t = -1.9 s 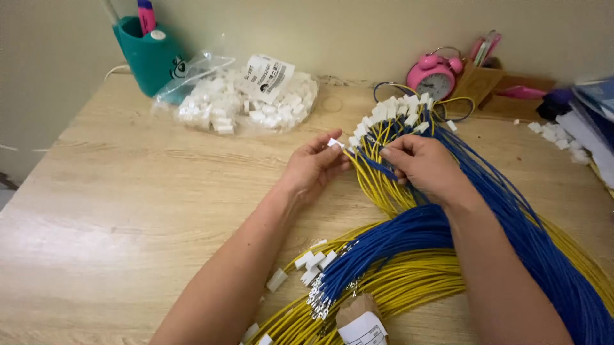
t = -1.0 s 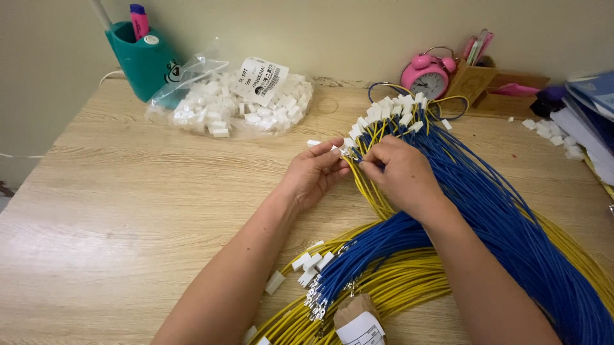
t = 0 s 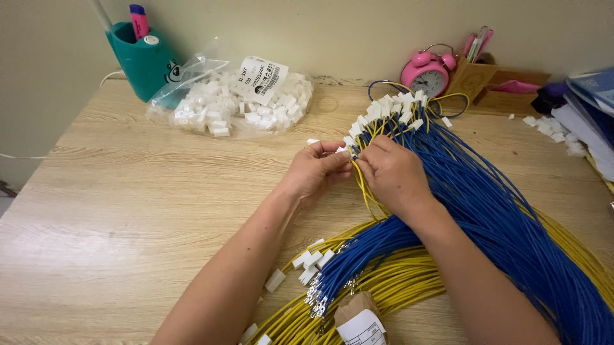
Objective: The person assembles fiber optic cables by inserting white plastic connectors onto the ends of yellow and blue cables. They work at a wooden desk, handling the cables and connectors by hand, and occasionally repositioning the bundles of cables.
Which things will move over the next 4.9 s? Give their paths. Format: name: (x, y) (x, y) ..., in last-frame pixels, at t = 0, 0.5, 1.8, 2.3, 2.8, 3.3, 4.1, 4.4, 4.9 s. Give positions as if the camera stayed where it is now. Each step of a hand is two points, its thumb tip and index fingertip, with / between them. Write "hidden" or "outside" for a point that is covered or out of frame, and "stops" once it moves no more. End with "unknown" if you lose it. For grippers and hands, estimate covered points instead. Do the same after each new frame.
blue cable with metal terminal: (359, 158) (361, 158) (373, 165) (373, 165) (373, 165) (373, 165) hidden hidden hidden
yellow cable with white connector: hidden hidden (335, 240) (335, 240) (339, 237) (335, 236) (355, 177) stops
left hand: (348, 153)/(343, 146) (346, 153)/(342, 146) (339, 148)/(337, 139) (338, 149)/(338, 140) (339, 149)/(338, 140) (337, 149)/(337, 140) (346, 147)/(341, 143) stops
right hand: (359, 162)/(366, 165) (362, 163)/(363, 160) (351, 245)/(354, 238) (340, 249)/(350, 237) (344, 232)/(345, 228) (345, 235)/(345, 230) (360, 237)/(359, 236) (382, 217)/(378, 224) (383, 215)/(382, 219)

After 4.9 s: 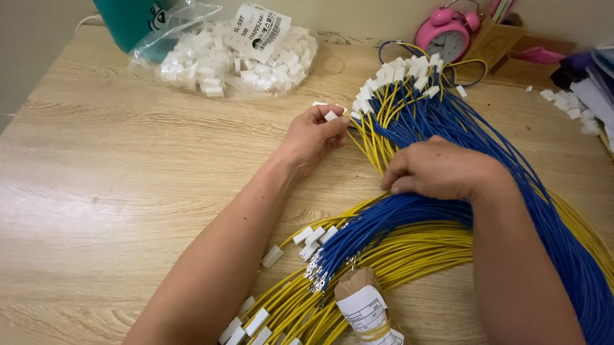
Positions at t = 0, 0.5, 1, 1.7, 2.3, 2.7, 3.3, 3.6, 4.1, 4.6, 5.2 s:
blue cable with metal terminal: (390, 193) (395, 172) (373, 126) (373, 129) stops
left hand: (351, 120)/(344, 111) (346, 120)/(339, 113) (347, 119)/(346, 101) (342, 120)/(345, 103) (341, 117)/(346, 104) stops
right hand: (389, 190)/(386, 194) (414, 166)/(394, 171) (371, 129)/(369, 130) (369, 129)/(369, 129) (370, 129)/(372, 133) stops

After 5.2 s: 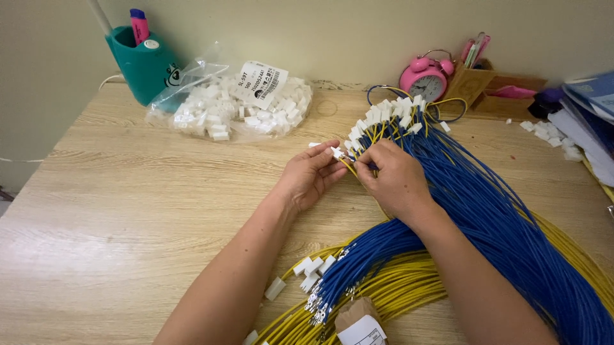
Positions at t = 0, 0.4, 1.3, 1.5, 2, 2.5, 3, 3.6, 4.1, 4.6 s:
blue cable with metal terminal: hidden hidden hidden hidden hidden hidden hidden hidden (359, 243) (350, 221)
right hand: (361, 165)/(364, 169) (356, 167)/(362, 170) (357, 165)/(362, 169) (356, 163)/(360, 169) (354, 164)/(360, 169) (354, 163)/(357, 168) (360, 164)/(360, 165) (360, 165)/(360, 158) (352, 237)/(353, 245) (353, 210)/(354, 221)

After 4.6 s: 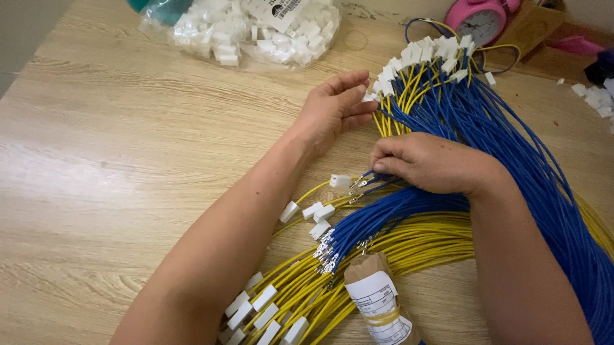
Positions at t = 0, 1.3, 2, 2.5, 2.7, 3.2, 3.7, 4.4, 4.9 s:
yellow cable with white connector: (363, 182) (354, 174) (379, 127) (383, 131) (382, 127) (380, 118) (387, 116) (385, 129) (386, 130)
blue cable with metal terminal: (372, 172) (370, 160) (393, 112) (392, 125) (391, 123) (389, 119) (408, 115) (393, 117) (392, 115)
yellow cable with white connector: (317, 189) (315, 183) (353, 85) (363, 140) (359, 151) (347, 147) (345, 169) (341, 175) (343, 176)
blue cable with metal terminal: (380, 180) hidden (414, 149) (385, 166) (380, 172) (388, 148) (412, 149) (429, 124) (420, 116)
left hand: (364, 89)/(366, 75) (362, 86)/(364, 76) (349, 56)/(356, 62) (351, 79)/(371, 91) (338, 57)/(356, 117) (349, 74)/(330, 116) (353, 67)/(360, 114) (364, 93)/(364, 88) (371, 89)/(376, 81)
right hand: (378, 161)/(376, 173) (358, 172)/(358, 172) (388, 115)/(390, 124) (384, 179)/(367, 172) (373, 187)/(368, 179) (375, 150)/(374, 153) (391, 124)/(385, 129) (422, 92)/(414, 112) (403, 122)/(401, 124)

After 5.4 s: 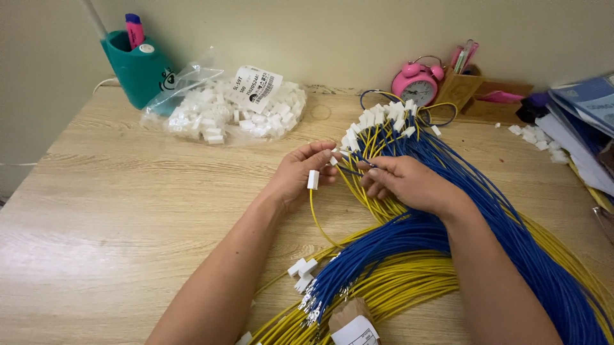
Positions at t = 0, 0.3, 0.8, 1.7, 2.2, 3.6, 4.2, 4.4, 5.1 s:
yellow cable with white connector: (320, 228) (321, 230) (307, 238) stops
blue cable with metal terminal: (372, 166) (366, 183) (355, 214) (372, 165) (380, 170) (386, 163) (377, 172) stops
right hand: (368, 173)/(359, 168) (374, 166)/(361, 160) (349, 197)/(349, 195) (363, 169)/(363, 170) (363, 169)/(364, 173) (364, 164)/(366, 164) (359, 167)/(362, 173) stops

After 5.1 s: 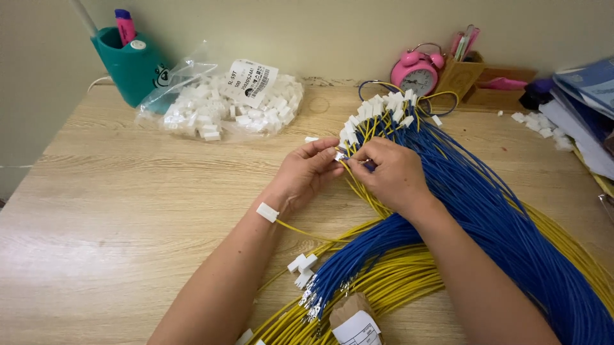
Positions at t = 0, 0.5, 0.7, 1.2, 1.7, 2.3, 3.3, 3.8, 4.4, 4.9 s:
blue cable with metal terminal: (370, 165) (367, 164) (366, 163) (352, 218) (348, 220) (344, 223) (358, 172) stops
yellow cable with white connector: hidden hidden hidden (320, 249) (320, 249) (318, 243) (340, 163) stops
yellow cable with white connector: hidden hidden hidden (327, 249) (327, 249) (324, 248) (341, 173) (346, 178) (341, 183) (351, 186)
left hand: (336, 150)/(338, 140) (337, 151)/(339, 141) (335, 153)/(337, 144) (327, 147)/(326, 135) (327, 144)/(329, 134) (337, 140)/(341, 129) (295, 118)/(317, 126) (324, 134)/(322, 139) (315, 140)/(317, 135) (328, 141)/(326, 132)
right hand: (354, 159)/(356, 165) (348, 159)/(352, 163) (350, 158)/(354, 162) (343, 233)/(338, 232) (338, 233)/(337, 238) (340, 246)/(349, 234) (346, 179)/(348, 180) (344, 177)/(350, 173) (345, 173)/(355, 172) (342, 168)/(345, 167)

